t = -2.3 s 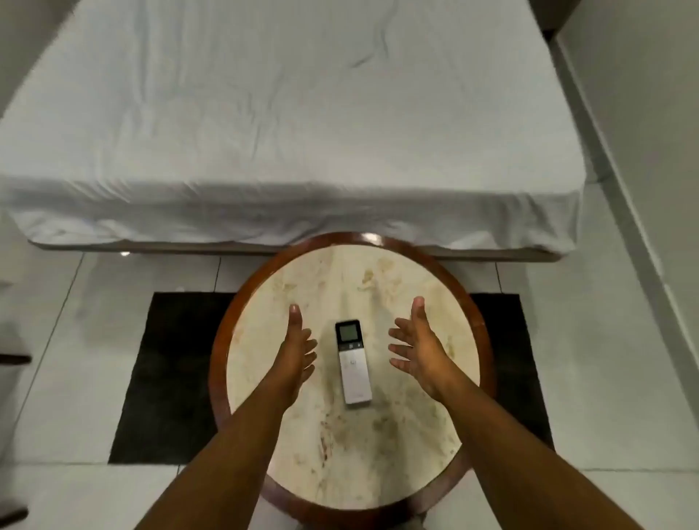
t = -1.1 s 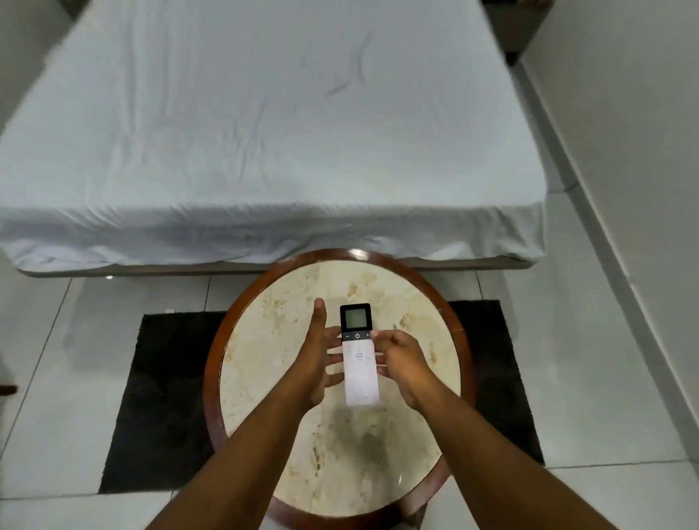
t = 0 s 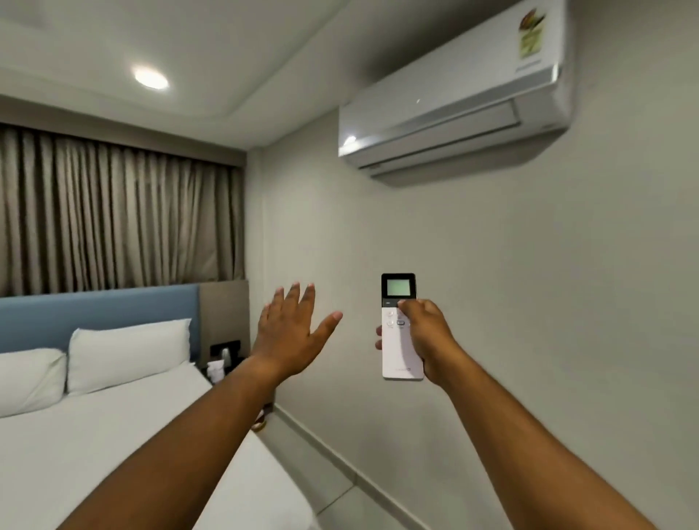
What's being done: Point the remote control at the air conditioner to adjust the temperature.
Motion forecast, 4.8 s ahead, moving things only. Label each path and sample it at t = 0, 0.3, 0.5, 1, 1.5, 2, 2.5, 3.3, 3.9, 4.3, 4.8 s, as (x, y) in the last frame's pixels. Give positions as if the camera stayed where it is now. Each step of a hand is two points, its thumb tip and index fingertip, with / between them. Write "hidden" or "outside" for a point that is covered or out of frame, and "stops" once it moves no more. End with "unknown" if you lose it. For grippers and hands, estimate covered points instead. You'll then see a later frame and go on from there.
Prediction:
white and black air conditioner remote: (401, 327) (459, 239) (479, 217) (506, 206) (515, 208) (512, 197) (509, 210) (509, 215) (511, 211) stops
left hand: (338, 309)/(311, 275) (377, 233)/(345, 188) (397, 200)/(363, 150) (418, 210)/(371, 147) (419, 213)/(370, 149) (413, 211)/(362, 147) (413, 216)/(363, 156) (415, 218)/(371, 160) (415, 215)/(368, 158) stops
right hand: (404, 299)/(399, 309) (459, 215)/(454, 222) (479, 191)/(473, 199) (506, 174)/(496, 184) (513, 196)/(503, 196) (510, 185)/(494, 189) (508, 196)/(492, 202) (508, 200)/(493, 206) (512, 196)/(497, 204) stops

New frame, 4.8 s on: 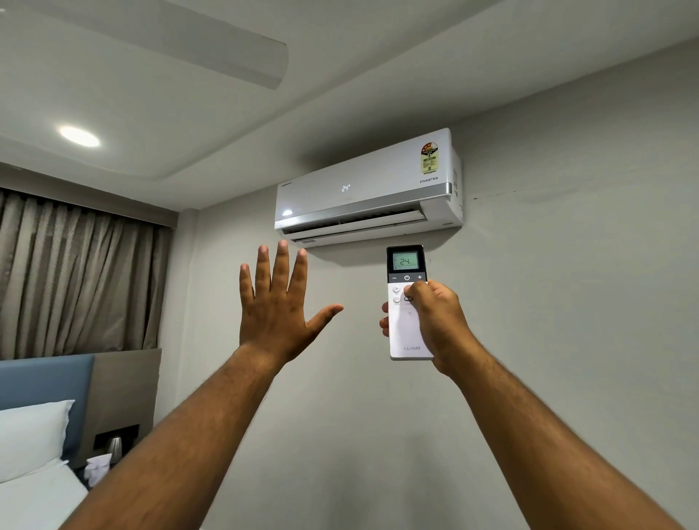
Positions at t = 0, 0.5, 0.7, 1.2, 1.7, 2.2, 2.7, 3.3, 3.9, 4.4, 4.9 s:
white and black air conditioner remote: (408, 302) (405, 301) (403, 302) (399, 305) (403, 305) (402, 302) (402, 301) (399, 300) (393, 308) (376, 312) (250, 351)
left hand: (337, 304)/(297, 249) (333, 306)/(292, 252) (331, 306)/(290, 253) (325, 309)/(282, 255) (327, 307)/(286, 253) (326, 305)/(283, 250) (324, 301)/(282, 245) (322, 297)/(279, 240) (319, 300)/(277, 246) (309, 306)/(272, 253) (219, 328)/(227, 334)
right hand: (408, 291)/(400, 295) (405, 290)/(397, 294) (403, 290)/(395, 295) (399, 294)/(391, 299) (402, 294)/(396, 298) (403, 290)/(395, 295) (402, 288)/(394, 293) (400, 289)/(392, 292) (394, 295)/(385, 301) (378, 296)/(368, 304) (259, 333)/(246, 339)

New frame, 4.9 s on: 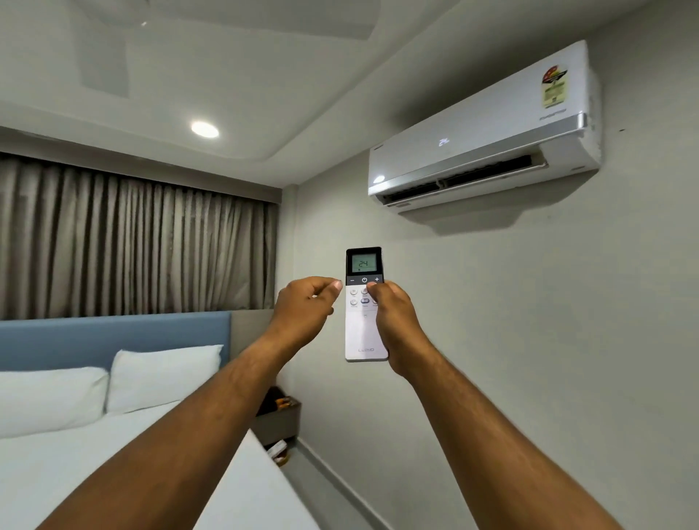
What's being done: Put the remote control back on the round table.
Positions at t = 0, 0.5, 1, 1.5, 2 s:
white and black air conditioner remote: (366, 304) (228, 368) outside outside outside
left hand: (337, 281)/(344, 288) (199, 360)/(207, 358) outside outside outside
right hand: (373, 287)/(361, 292) (239, 368)/(220, 367) outside outside outside

